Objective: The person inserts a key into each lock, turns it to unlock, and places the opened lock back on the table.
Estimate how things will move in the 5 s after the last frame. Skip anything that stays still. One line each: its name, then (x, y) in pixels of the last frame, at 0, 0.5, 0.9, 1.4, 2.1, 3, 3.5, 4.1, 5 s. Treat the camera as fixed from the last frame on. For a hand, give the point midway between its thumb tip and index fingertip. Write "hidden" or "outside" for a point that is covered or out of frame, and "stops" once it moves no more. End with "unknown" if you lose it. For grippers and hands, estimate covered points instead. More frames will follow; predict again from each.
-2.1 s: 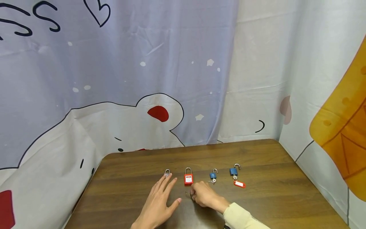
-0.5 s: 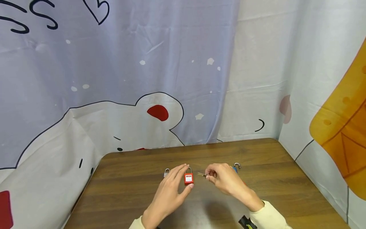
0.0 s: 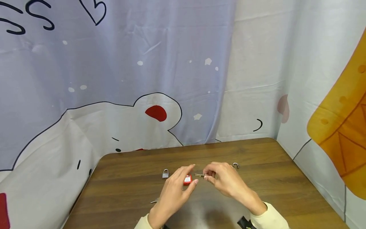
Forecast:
left hand: (194, 172) (194, 177) (194, 178) (192, 176) (192, 170) (185, 165) (184, 171) (186, 174) (189, 178)
right hand: (202, 175) (201, 177) (199, 176) (201, 173) (203, 179) (209, 178) (208, 179) stops

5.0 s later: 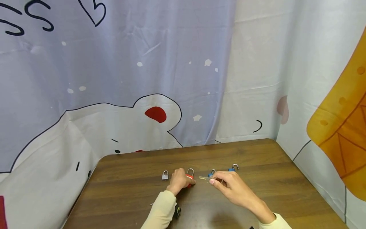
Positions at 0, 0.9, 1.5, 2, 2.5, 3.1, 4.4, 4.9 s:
red padlock: (189, 178) (189, 173) (190, 163) (191, 159) (188, 158) (185, 159) (189, 163) (190, 165)
single silver key: (205, 178) (208, 175) (209, 172) (210, 169) (206, 171) stops
left hand: (189, 179) (188, 171) (189, 160) (190, 155) (186, 154) (183, 154) (186, 158) (188, 159)
right hand: (209, 183) (211, 179) (213, 177) (213, 175) (209, 176) (206, 176) stops

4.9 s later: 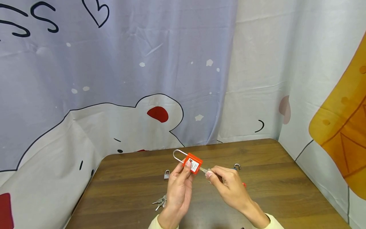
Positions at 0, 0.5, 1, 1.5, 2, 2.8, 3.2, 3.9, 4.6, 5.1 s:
red padlock: (192, 163) (196, 165) (198, 167) (200, 168) (200, 170) (202, 180) (204, 186) (204, 190) stops
single silver key: (205, 170) (207, 171) (209, 172) (210, 175) (211, 177) (208, 190) (207, 197) (206, 202) stops
left hand: (190, 158) (194, 161) (195, 163) (197, 166) (197, 167) (202, 177) (204, 184) (205, 188) stops
right hand: (205, 175) (205, 175) (207, 176) (209, 176) (208, 172) (212, 162) (201, 172) (200, 180) (201, 177) (198, 180)

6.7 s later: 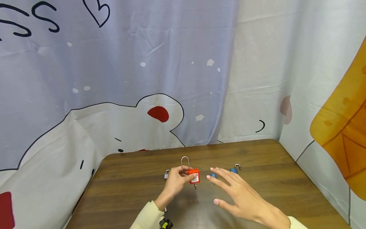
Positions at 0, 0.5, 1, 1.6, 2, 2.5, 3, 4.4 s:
left hand: (193, 171) (192, 172) (193, 173) (193, 173) (192, 174) (191, 174) (186, 170) (170, 165)
right hand: (208, 186) (207, 196) (208, 201) (207, 203) (208, 204) (205, 203) (206, 201) (193, 171)

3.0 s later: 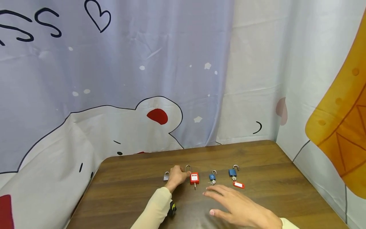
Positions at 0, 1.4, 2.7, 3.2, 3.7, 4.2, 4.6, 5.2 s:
left hand: (185, 172) (169, 166) (148, 173) (147, 175) (147, 176) stops
right hand: (205, 201) (193, 171) (160, 188) (159, 195) (161, 201) (161, 203) (161, 203) (164, 203)

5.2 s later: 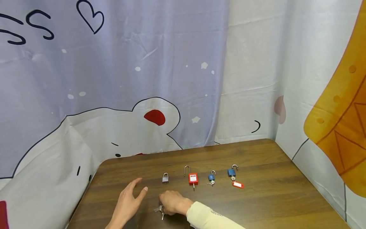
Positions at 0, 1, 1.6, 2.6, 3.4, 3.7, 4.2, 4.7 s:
bunch of silver keys: (161, 211) (162, 207) (169, 195) (189, 178) (199, 173) (198, 172) (196, 167) (195, 166)
left hand: (144, 180) (143, 180) (144, 180) (159, 172) (185, 164) (189, 163) stops
right hand: (163, 205) (162, 204) (169, 194) (187, 175) (196, 169) (197, 166) stops

